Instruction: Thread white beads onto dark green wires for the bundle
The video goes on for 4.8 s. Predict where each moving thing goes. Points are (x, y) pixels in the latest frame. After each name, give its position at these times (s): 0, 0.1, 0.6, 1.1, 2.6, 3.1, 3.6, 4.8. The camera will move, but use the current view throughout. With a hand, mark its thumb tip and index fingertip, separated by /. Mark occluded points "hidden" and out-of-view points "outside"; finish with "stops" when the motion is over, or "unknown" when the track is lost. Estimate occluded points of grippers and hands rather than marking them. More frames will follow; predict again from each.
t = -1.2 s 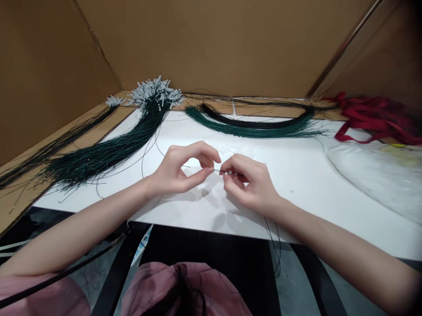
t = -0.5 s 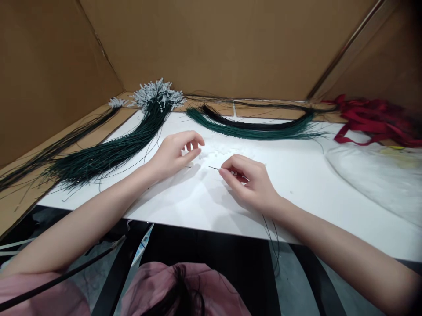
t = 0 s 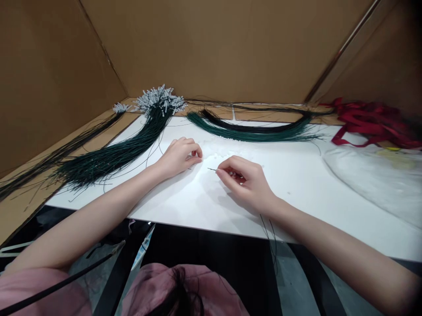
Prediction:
small white bead: hidden hidden hidden (205, 155) (214, 168) stops
left hand: (202, 159)/(200, 159) (202, 159)/(200, 159) (204, 159)/(202, 160) (204, 155)/(204, 157) (215, 170)/(213, 163) (215, 171)/(214, 164) stops

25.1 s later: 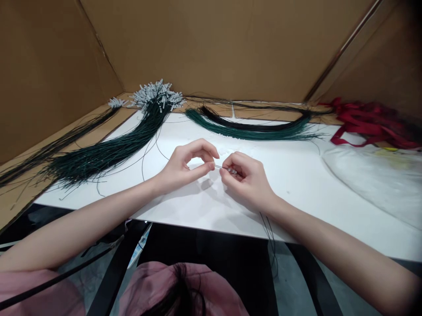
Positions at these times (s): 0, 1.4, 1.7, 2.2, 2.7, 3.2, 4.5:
small white bead: hidden (209, 158) (215, 164) stops
left hand: (216, 167)/(217, 158) (208, 158)/(207, 158) (215, 168)/(217, 163) (215, 173)/(217, 160) stops
right hand: (224, 171)/(227, 176) (221, 167)/(219, 172) (223, 168)/(223, 173) stops

